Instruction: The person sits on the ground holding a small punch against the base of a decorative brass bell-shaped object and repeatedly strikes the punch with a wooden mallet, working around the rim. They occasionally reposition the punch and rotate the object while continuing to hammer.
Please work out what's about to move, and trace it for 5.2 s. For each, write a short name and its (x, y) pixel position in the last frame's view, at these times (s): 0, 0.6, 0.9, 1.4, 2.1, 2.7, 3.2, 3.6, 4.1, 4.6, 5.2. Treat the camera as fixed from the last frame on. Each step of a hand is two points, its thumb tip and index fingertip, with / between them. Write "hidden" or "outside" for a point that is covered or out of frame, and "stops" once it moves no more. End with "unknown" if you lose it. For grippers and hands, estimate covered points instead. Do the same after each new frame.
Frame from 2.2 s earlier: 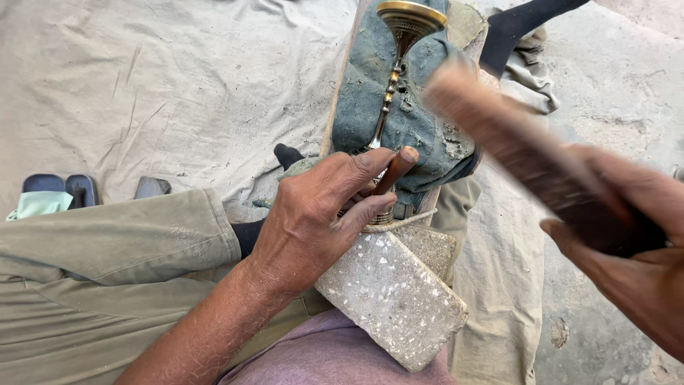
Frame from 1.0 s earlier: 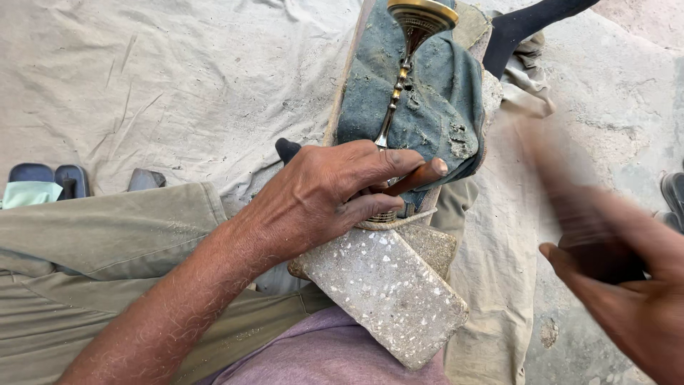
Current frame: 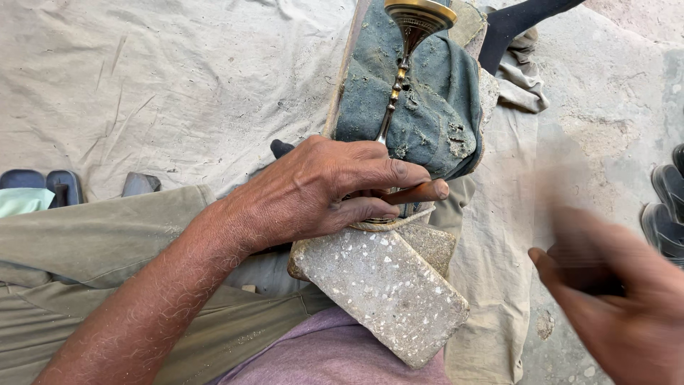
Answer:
dark wooden mallet: (572, 219) (601, 242) (636, 209) (558, 137) (638, 224) (540, 133) (606, 133) (593, 127) (605, 129) (519, 139) (564, 122)
small wooden-handled punch: (417, 192) (395, 162) (408, 165) (404, 159) (411, 158) (426, 147) (427, 150) (423, 149) stops
left hand: (393, 218)/(429, 175) (399, 198)/(396, 147) (404, 200)/(409, 147) (404, 194)/(411, 140) (416, 187)/(425, 135) (419, 188)/(430, 128) (418, 187)/(428, 132) (415, 185)/(427, 130) (417, 184)/(427, 127) (413, 186)/(418, 134) (414, 186)/(419, 127)
right hand: (535, 268)/(563, 224) (516, 260)/(543, 236) (572, 216)/(589, 190) (574, 208)/(599, 185) (592, 209)/(621, 175) (566, 203)/(578, 172) (565, 191)/(578, 153) (562, 190)/(585, 156) (562, 182)/(579, 147) (554, 213)/(543, 181) (553, 200)/(566, 166)

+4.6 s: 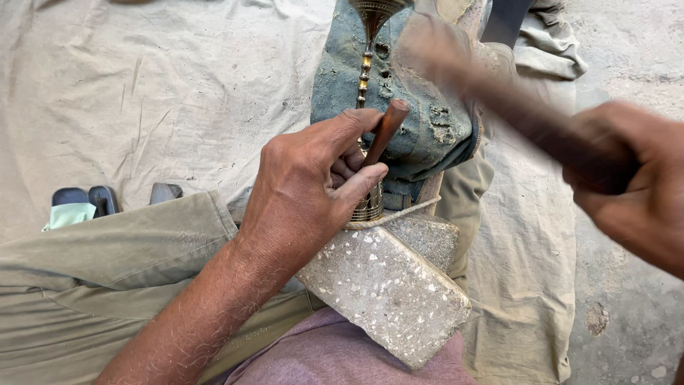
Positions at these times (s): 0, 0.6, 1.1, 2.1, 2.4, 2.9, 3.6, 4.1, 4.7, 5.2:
dark wooden mallet: (518, 110) (568, 85) (639, 91) (526, 123) (612, 96) (554, 88) (542, 102) (532, 112) (541, 103) (510, 115)
small wooden-handled punch: (385, 133) (383, 134) (384, 137) (389, 133) (387, 122) (389, 124) (396, 126) (398, 127) (394, 125) (390, 122)
left hand: (382, 175)/(380, 119) (381, 175)/(378, 111) (382, 176)/(384, 116) (383, 174)/(383, 114) (388, 168)/(388, 106) (385, 169)/(380, 106) (391, 169)/(394, 106) (388, 169)/(391, 110) (384, 168)/(388, 112) (381, 160)/(384, 107)
right hand: (567, 192)/(549, 156) (562, 178)/(573, 136) (577, 166)/(593, 126) (578, 194)/(576, 158) (559, 184)/(583, 142) (574, 178)/(583, 146) (586, 187)/(595, 156) (582, 187)/(587, 165) (578, 183)/(574, 158) (566, 190)/(566, 150)

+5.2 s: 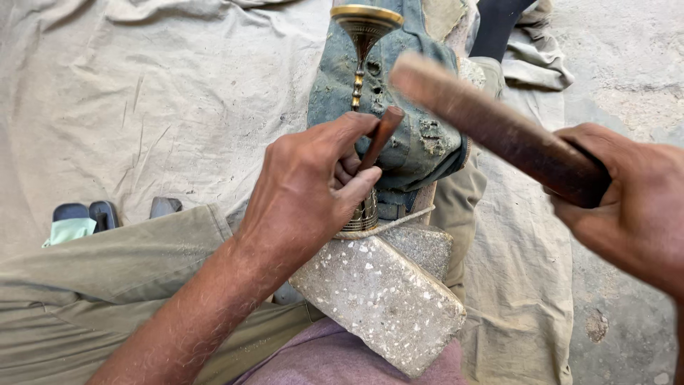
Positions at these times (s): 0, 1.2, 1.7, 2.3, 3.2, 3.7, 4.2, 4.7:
dark wooden mallet: (497, 128) (508, 136) (628, 170) (602, 178) (598, 217) (546, 182) (607, 223) (535, 170)
small wooden-handled punch: (382, 138) (378, 134) (374, 143) (391, 188) (405, 190) (405, 188) (408, 181) (417, 180)
left hand: (374, 174)/(376, 124) (375, 174)/(376, 115) (380, 182)/(380, 121) (378, 220)/(392, 169) (388, 220)/(406, 174) (384, 221)/(406, 171) (394, 214)/(411, 167) (399, 210)/(422, 168)
right hand: (553, 199)/(551, 160) (556, 190)/(552, 160) (561, 179)/(592, 149) (518, 237)/(531, 224) (533, 239)/(558, 219) (518, 245)/(537, 214) (533, 240)/(560, 212) (510, 239)/(525, 222)

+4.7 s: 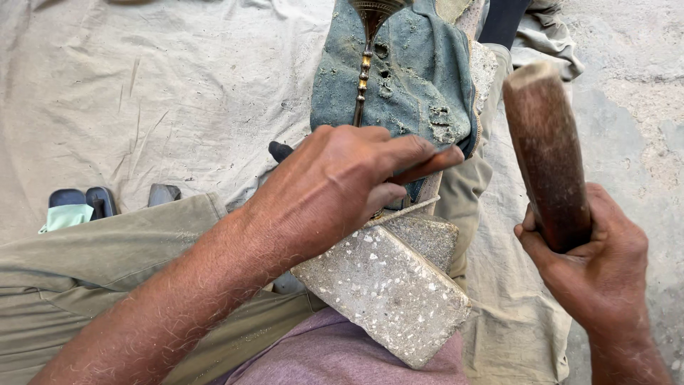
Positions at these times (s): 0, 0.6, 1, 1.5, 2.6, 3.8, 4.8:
dark wooden mallet: (547, 158) (519, 186) (520, 183) (610, 164) (555, 162) (538, 162) (615, 182)
left hand: (407, 197)/(433, 153) (405, 204)/(451, 154) (403, 202)/(445, 154) (408, 199)/(454, 151) (400, 198)/(433, 145) (399, 194)/(427, 142) (397, 193)/(431, 135)
right hand: (519, 229)/(536, 212) (523, 233)/(535, 210) (519, 232)/(533, 208) (526, 222)/(553, 200) (522, 223)/(537, 205) (523, 225)/(532, 207) (531, 210)/(556, 193)

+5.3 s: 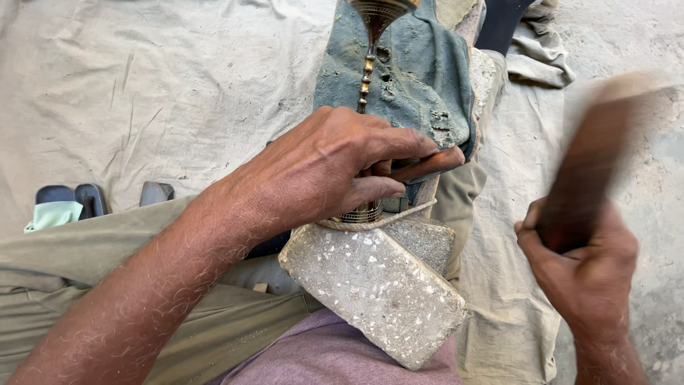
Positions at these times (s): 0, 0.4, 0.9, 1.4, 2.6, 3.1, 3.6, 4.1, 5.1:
dark wooden mallet: (590, 166) (607, 166) (613, 195) (585, 181) (634, 176) (589, 166) (518, 218) (577, 203) (566, 197)
small wooden-handled punch: (427, 166) (427, 168) (426, 156) (398, 150) (405, 153) (420, 179) (432, 184) stops
left hand: (401, 196)/(435, 151) (397, 195)/(436, 152) (401, 194)/(430, 141) (389, 194)/(405, 137) (388, 189)/(403, 134) (406, 212)/(417, 175) (410, 211)/(434, 170) (414, 206)/(437, 173) (433, 198)/(416, 182)
right hand: (518, 224)/(543, 209) (516, 224)/(532, 213) (528, 213)/(557, 198) (531, 218)/(559, 168) (550, 211)/(590, 176) (515, 243)/(544, 194) (503, 277)/(527, 226) (511, 256)/(539, 231) (521, 253)/(553, 227)

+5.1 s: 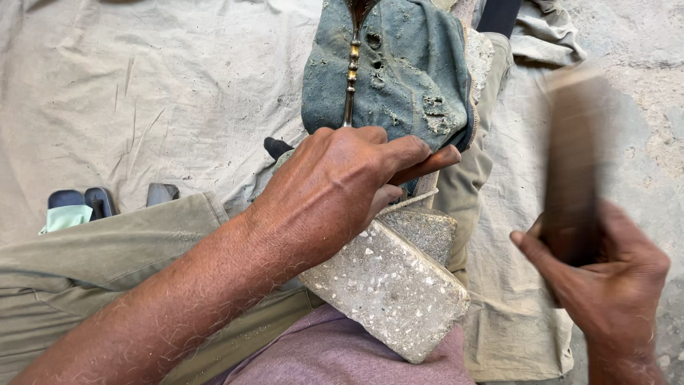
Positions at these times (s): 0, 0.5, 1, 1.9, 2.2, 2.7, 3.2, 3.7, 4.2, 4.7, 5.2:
dark wooden mallet: (573, 176) (610, 175) (548, 179) (616, 176) (519, 196) (573, 198) (618, 178) (567, 196) (555, 228) (442, 334) (442, 334)
small wooden-handled punch: (425, 165) (426, 163) (423, 163) (418, 168) (415, 172) (413, 159) (423, 166) (425, 170) (265, 166) (265, 153) hidden
engraved brass goblet: (349, 94) (349, 94) (349, 94) (349, 94) (349, 94) (349, 94) (349, 94) (349, 94) (349, 94) (349, 94) (368, 83)
short beige rope: (405, 203) (405, 203) (405, 203) (405, 203) (405, 203) (405, 203) (405, 203) (405, 203) (405, 203) (405, 203) (373, 197)
left hand: (426, 181)/(408, 166) (406, 188)/(423, 151) (408, 185)/(413, 158) (401, 198)/(415, 159) (395, 202)/(428, 151) (395, 198)/(413, 149) (404, 195)/(416, 158) (400, 197)/(425, 151) (344, 173)/(335, 104) (274, 171)/(280, 154) (325, 198)/(315, 162)
right hand: (526, 238)/(560, 209) (525, 236)/(561, 190) (515, 243)/(542, 201) (526, 234)/(565, 201) (507, 250)/(549, 199) (502, 243)/(538, 188) (532, 228)/(586, 171) (516, 262)/(543, 233) (485, 240)/(528, 200) (457, 176)/(461, 160) outside

